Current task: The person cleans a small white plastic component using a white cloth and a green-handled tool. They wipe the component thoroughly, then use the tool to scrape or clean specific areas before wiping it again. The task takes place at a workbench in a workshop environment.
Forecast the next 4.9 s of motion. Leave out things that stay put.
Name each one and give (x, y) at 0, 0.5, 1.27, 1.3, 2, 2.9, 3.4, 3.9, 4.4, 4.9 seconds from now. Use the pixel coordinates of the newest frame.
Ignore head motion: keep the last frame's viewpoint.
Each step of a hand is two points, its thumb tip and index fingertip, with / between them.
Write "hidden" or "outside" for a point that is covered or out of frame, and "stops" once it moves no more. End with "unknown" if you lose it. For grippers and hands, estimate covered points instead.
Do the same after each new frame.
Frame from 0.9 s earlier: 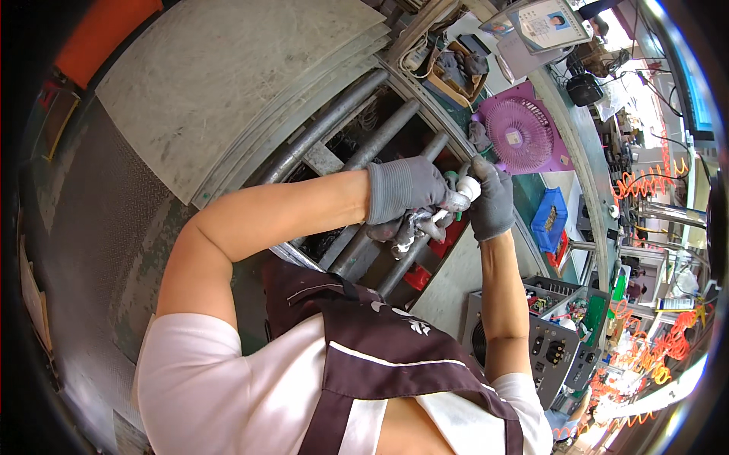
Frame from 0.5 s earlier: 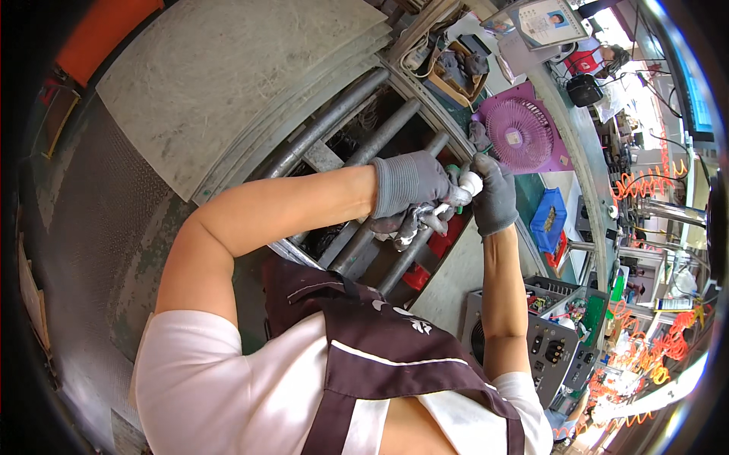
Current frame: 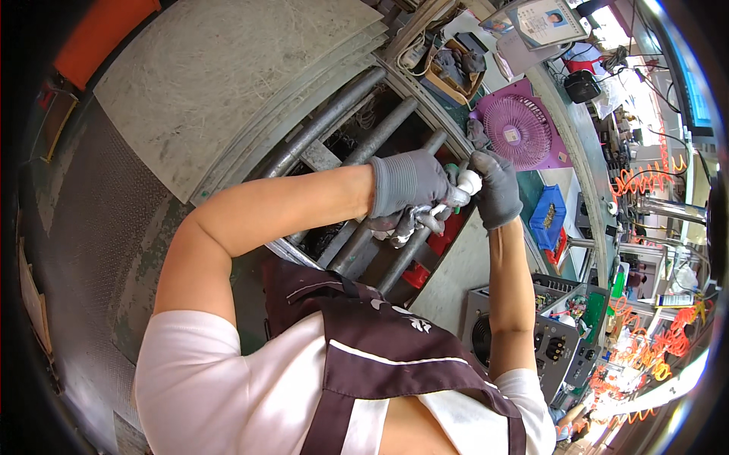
green tube with round white plastic cap: (464, 183) (449, 188) (398, 157) (399, 156) (386, 145) (389, 142) (394, 140) (382, 128) (386, 133) (386, 140)
thin scraper tool coated in white paste: hidden hidden (480, 195) (481, 196) (449, 217) (429, 204) (439, 206) (434, 201) (426, 198) (439, 192)
left hand: (470, 201)/(452, 211) (457, 202)/(444, 216) (401, 166)/(411, 174) (400, 164)/(410, 173) (388, 151)/(408, 164) (402, 155)/(410, 165) (407, 154)/(414, 167) (392, 138)/(402, 143) (389, 135)/(403, 146) (385, 136)/(400, 150)
right hand: (477, 153)/(467, 162) (457, 169)/(454, 169) (521, 206)/(509, 195) (519, 211)/(508, 199) (462, 250)/(482, 241) (433, 235)/(447, 228) (460, 228)/(458, 226) (455, 221)/(446, 222) (449, 220)/(437, 215) (460, 218)/(448, 213)

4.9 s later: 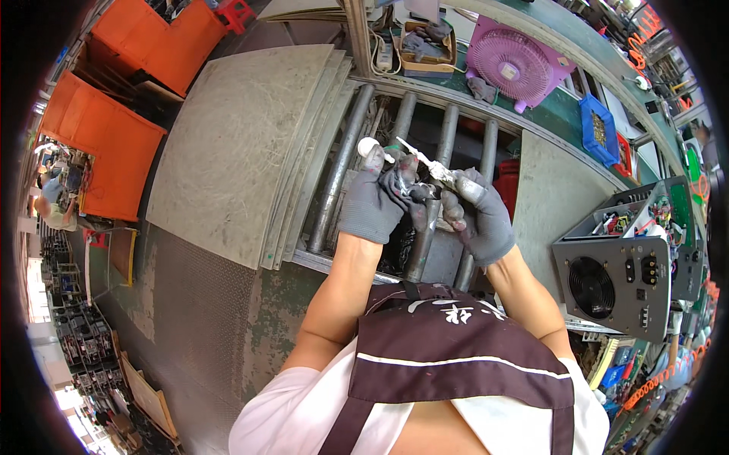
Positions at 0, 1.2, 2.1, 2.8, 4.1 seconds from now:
green tube with round white plastic cap: (371, 149) (389, 215) (405, 223) (399, 234) (456, 53)
thin scraper tool coated in white paste: (434, 167) (452, 210) (468, 233) (477, 231) (506, 218)
left hand: (368, 146)/(387, 150) (407, 225)/(396, 212) (416, 239)/(412, 225) (415, 248)/(416, 245) (460, 68)/(453, 65)
right hand: (465, 179)/(454, 181) (482, 216)/(479, 208) (493, 240)/(494, 233) (494, 241)/(487, 237) (519, 230)/(504, 215)

